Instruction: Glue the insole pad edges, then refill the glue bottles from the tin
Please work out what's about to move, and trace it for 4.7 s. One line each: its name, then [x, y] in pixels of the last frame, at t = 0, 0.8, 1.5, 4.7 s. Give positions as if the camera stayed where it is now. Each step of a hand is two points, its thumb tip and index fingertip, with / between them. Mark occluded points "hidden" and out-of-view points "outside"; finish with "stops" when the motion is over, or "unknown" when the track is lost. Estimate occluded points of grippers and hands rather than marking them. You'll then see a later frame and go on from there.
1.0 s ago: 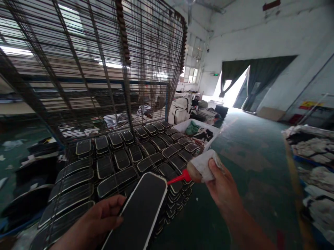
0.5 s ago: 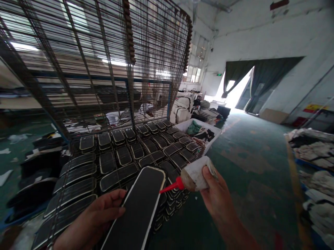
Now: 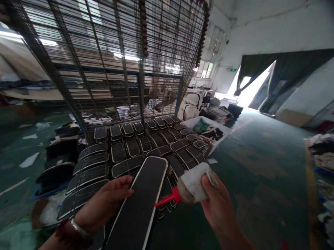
glue bottle with red nozzle: [193, 185] [179, 192] [190, 176] [195, 137]
black insole pad with pale edge: [140, 202] [129, 187] [131, 177] hidden
left hand: [137, 193]/[137, 185] [124, 179]/[123, 171] [118, 182]/[112, 178] unknown
right hand: [205, 177]/[199, 171] [190, 185]/[187, 173] [202, 170]/[199, 161] [200, 132]/[199, 125]

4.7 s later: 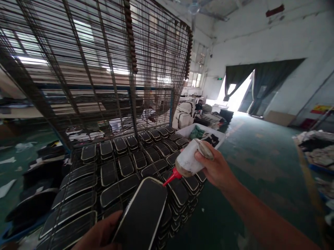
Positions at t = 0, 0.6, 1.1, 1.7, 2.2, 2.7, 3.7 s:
glue bottle with red nozzle: [190, 159] [194, 159] [192, 170] [183, 190] [178, 210] [181, 209] [200, 185]
black insole pad with pale edge: hidden hidden [138, 215] [133, 221] [126, 221] [125, 206] [166, 214]
right hand: [195, 154]/[193, 144] [201, 152]/[198, 147] [199, 162]/[196, 158] [191, 180]/[188, 172] [187, 200]/[183, 185] [189, 204]/[187, 187] [204, 182]/[199, 171]

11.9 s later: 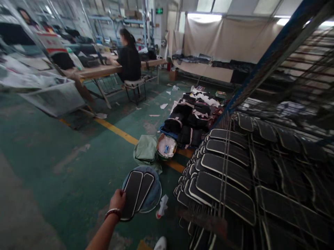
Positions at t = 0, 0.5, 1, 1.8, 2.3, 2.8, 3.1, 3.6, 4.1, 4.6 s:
black insole pad with pale edge: [131, 194] outside hidden hidden hidden hidden hidden hidden hidden hidden
left hand: [124, 193]/[125, 193] outside unknown

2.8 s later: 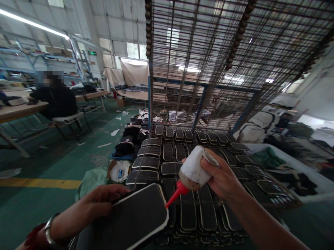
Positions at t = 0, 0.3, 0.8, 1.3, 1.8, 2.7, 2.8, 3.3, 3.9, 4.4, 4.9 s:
glue bottle with red nozzle: [195, 169] [198, 165] [200, 160] [189, 171] [179, 191] [186, 185] [188, 185] [180, 205] [178, 195] [169, 197] [174, 195]
black insole pad with pale edge: [129, 220] [130, 209] [138, 198] [135, 201] [131, 203] [130, 188] [130, 187] [130, 186] [134, 178] [136, 172] [150, 175]
left hand: [118, 210]/[133, 197] [119, 204]/[131, 189] [127, 203]/[134, 185] [127, 198]/[132, 180] [124, 194]/[128, 178] unknown
right hand: [202, 160]/[197, 152] [206, 156]/[200, 150] [208, 152]/[206, 151] [198, 163]/[195, 161] [189, 181]/[184, 173] [197, 179]/[195, 168] [199, 180]/[198, 169] [192, 207]/[192, 188] [188, 188]/[186, 179] [178, 186]/[167, 185] [183, 182]/[171, 180]

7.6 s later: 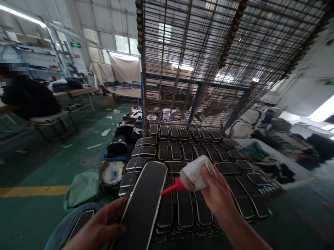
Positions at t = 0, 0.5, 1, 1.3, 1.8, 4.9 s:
glue bottle with red nozzle: [195, 174] [189, 194] [187, 209] [182, 212] [181, 174] hidden
black insole pad with pale edge: [142, 206] [138, 211] [135, 202] [134, 196] [154, 202] [241, 149]
left hand: [130, 229]/[142, 203] [129, 224]/[140, 200] [130, 212]/[135, 191] [132, 204]/[132, 187] [148, 215]/[152, 196] [237, 145]/[238, 144]
right hand: [204, 168]/[200, 162] [199, 185]/[194, 176] [198, 202]/[194, 186] [192, 204]/[190, 191] [188, 173]/[189, 164] unknown

